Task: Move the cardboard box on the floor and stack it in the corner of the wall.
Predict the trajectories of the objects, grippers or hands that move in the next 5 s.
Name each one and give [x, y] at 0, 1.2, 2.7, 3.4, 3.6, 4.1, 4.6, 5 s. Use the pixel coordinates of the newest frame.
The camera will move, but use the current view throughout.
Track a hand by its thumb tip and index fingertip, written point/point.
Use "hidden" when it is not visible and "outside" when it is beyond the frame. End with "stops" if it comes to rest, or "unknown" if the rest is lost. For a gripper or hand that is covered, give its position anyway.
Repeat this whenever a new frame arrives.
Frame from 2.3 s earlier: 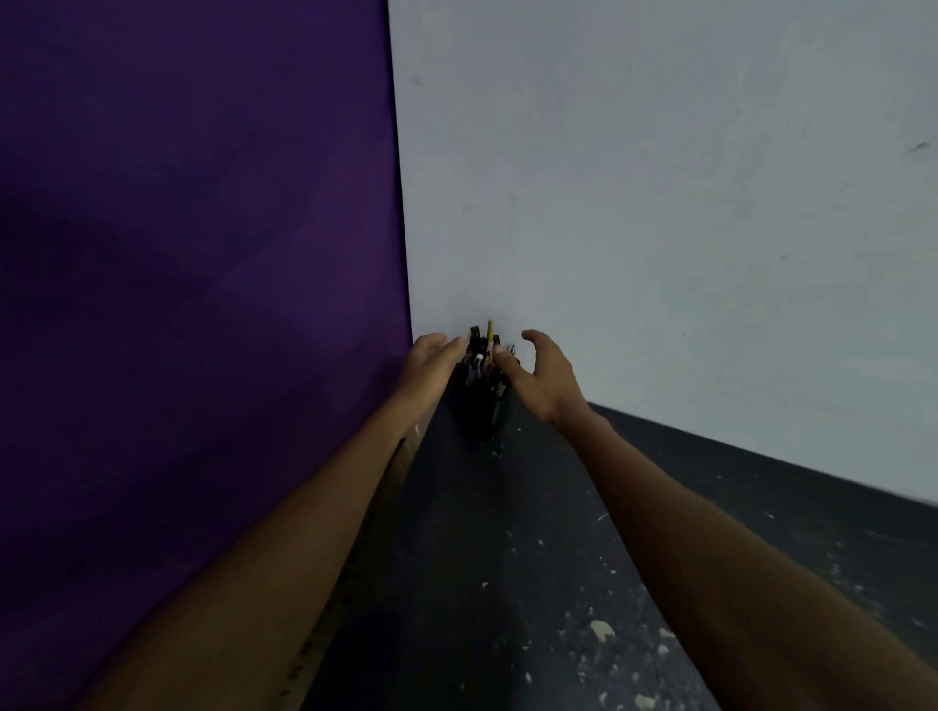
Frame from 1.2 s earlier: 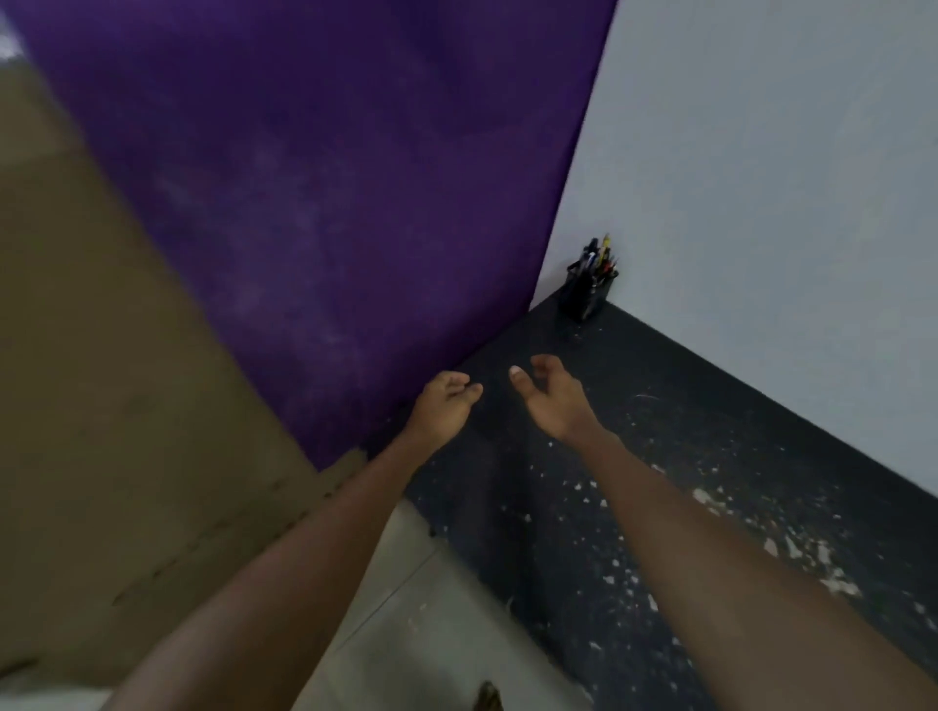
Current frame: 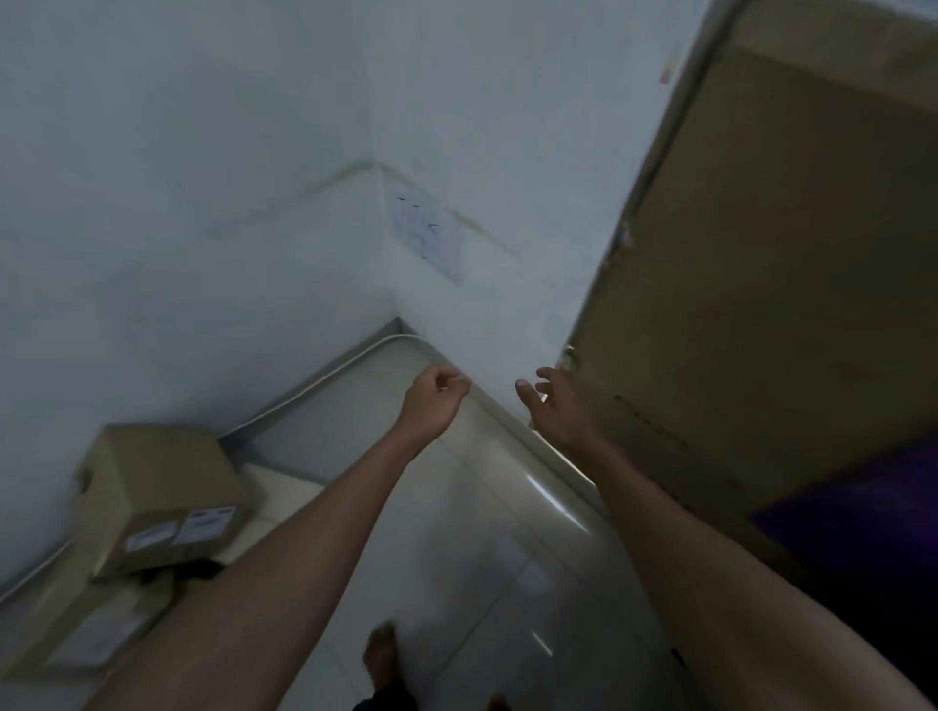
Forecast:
brown cardboard box with shiny clear tape: hidden [162, 649] [162, 649] [197, 650] [199, 650] [206, 654] [215, 673] [207, 653]
left hand: [466, 380]/[460, 375] [196, 450]/[197, 450] [125, 696]/outside [142, 693]/[167, 695] [140, 693]/[159, 692] [141, 699]/[160, 710] outside [122, 700]/outside
right hand: [512, 378]/[530, 376] [267, 402]/[292, 389] [188, 579]/[203, 565] [201, 581]/[211, 572] [201, 580]/[218, 573] [215, 583]/[238, 584] [233, 593]/[251, 600] [230, 565]/[248, 580]

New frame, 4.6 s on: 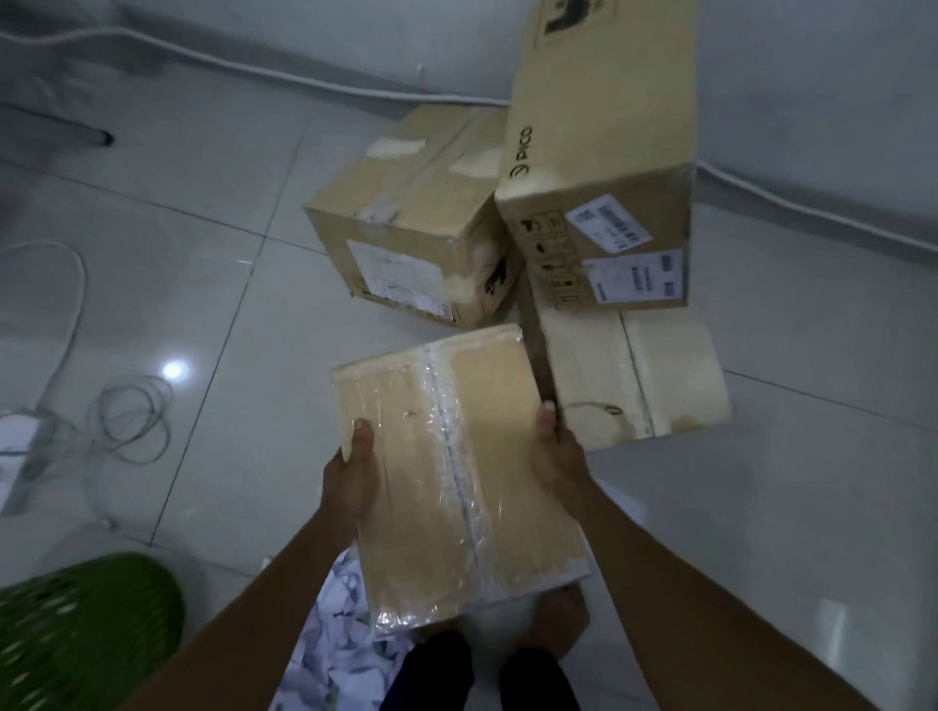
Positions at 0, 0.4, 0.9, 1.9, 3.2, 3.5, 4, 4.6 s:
brown cardboard box with shiny clear tape: [456, 476] [523, 554] [698, 705] hidden hidden hidden outside outside
left hand: [361, 416]/[366, 441] [379, 445]/[386, 472] [429, 509]/[414, 515] unknown
right hand: [548, 402]/[539, 416] [657, 438]/[617, 456] [898, 485]/[784, 486] unknown

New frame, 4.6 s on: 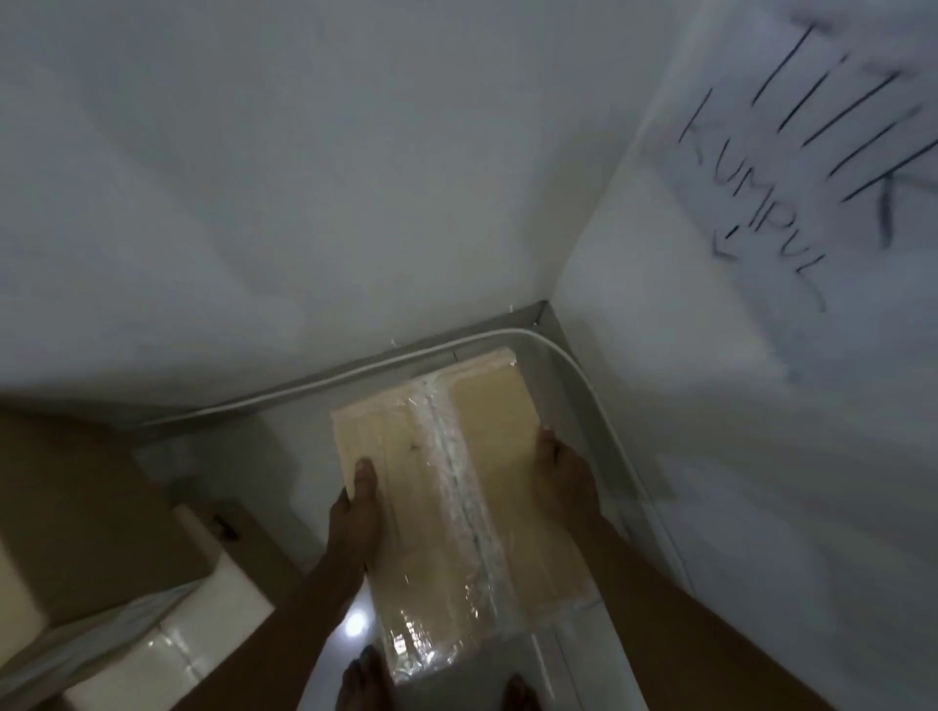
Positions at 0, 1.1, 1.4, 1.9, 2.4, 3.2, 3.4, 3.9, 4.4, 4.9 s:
brown cardboard box with shiny clear tape: [460, 506] [473, 465] [495, 436] [514, 417] stops
left hand: [368, 458]/[383, 481] [411, 431]/[416, 440] [437, 396]/[439, 411] [459, 377]/[458, 396] [464, 378]/[458, 399] [447, 397]/[434, 417] [438, 414]/[421, 433] [395, 529]/[383, 560] [257, 658]/[245, 696] outside
right hand: [547, 427]/[532, 465] [551, 474]/[558, 498] [574, 443]/[578, 479] [592, 420]/[607, 463] [596, 433]/[602, 464] [589, 438]/[612, 472] [585, 443]/[618, 489] [563, 514]/[586, 570] [442, 659]/[549, 591] outside

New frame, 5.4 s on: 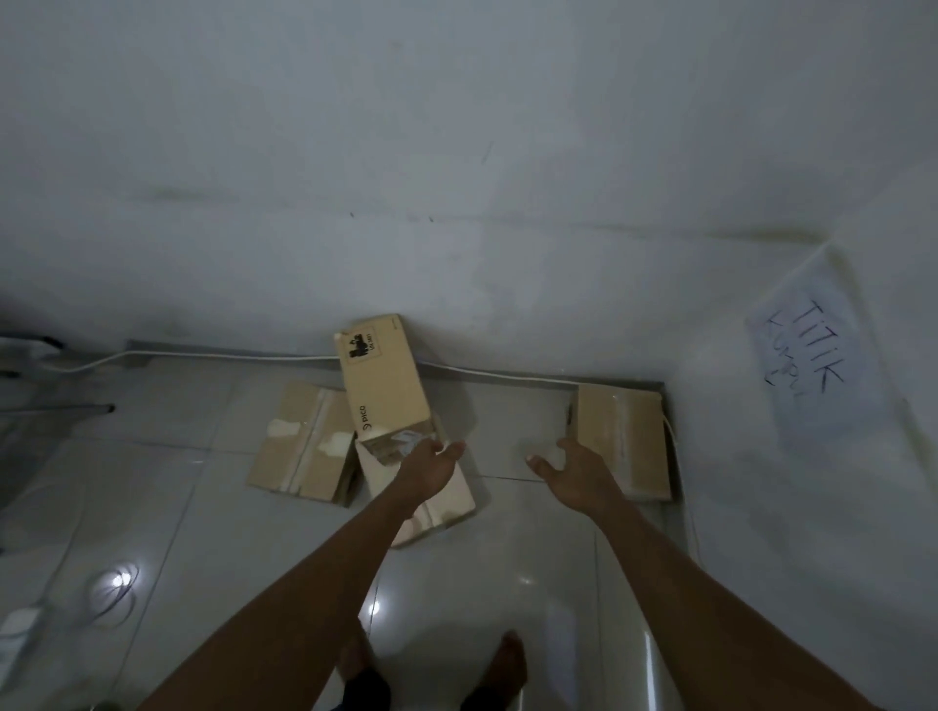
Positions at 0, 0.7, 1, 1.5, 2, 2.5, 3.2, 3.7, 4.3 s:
Pico cardboard box with shipping labels: [384, 386] [384, 386] [384, 386] [384, 386] [384, 386] [364, 379] [321, 423] [325, 427] [328, 427]
left hand: [461, 439]/[439, 462] [307, 411]/[304, 434] [283, 396]/[278, 418] [290, 369]/[286, 399] [335, 363]/[332, 361] [322, 367]/[315, 377] [262, 414]/[285, 430] [264, 393]/[264, 407] [273, 397]/[292, 410]
right hand: [527, 454]/[560, 439] [369, 440]/[416, 425] [357, 420]/[405, 406] [379, 385]/[418, 378] [395, 369]/[426, 368] [348, 380]/[368, 382] [274, 448]/[291, 434] [362, 382]/[376, 389] [364, 386]/[367, 406]

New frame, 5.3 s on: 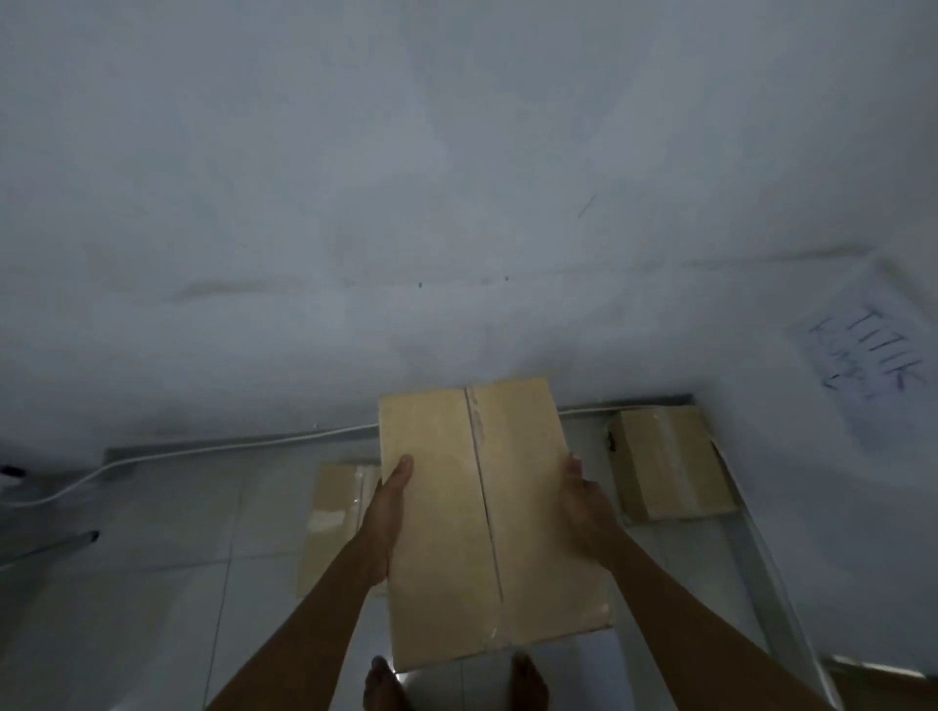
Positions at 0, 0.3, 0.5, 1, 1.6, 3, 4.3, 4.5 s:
Pico cardboard box with shipping labels: [490, 516] [536, 508] [565, 499] [670, 527] [738, 534] [798, 481] [688, 444] [689, 445]
left hand: [412, 456]/[434, 472] [456, 429]/[475, 447] [487, 413]/[500, 435] [600, 446]/[610, 461] [678, 440]/[676, 463] [753, 415]/[745, 442] [656, 416]/[657, 429] [659, 414]/[652, 431]
right hand: [571, 455]/[565, 511] [650, 442]/[617, 478] [691, 434]/[641, 481] [802, 460]/[753, 510] [901, 478]/[842, 514] [891, 444]/[862, 487] [727, 434]/[742, 444] [735, 447]/[757, 475]

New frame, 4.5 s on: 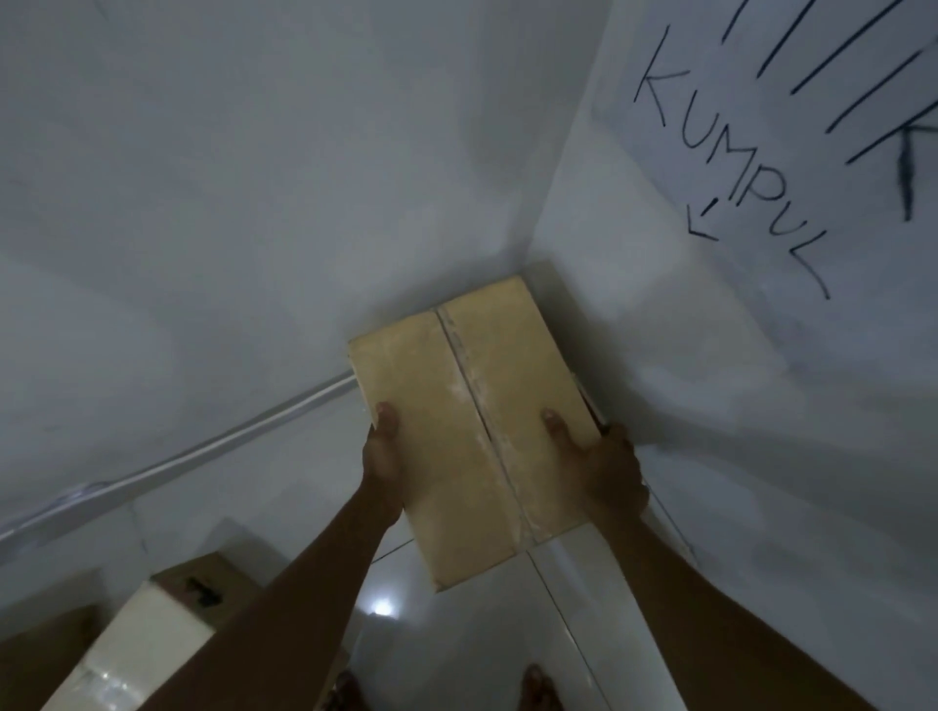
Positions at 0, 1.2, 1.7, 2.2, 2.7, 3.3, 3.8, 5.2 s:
Pico cardboard box with shipping labels: [476, 425] [507, 365] stops
left hand: [395, 396]/[417, 413] [426, 359]/[414, 387] [416, 422]/[377, 396] outside unknown
right hand: [548, 413]/[606, 433] [575, 390]/[650, 405] [550, 455]/[631, 385] unknown

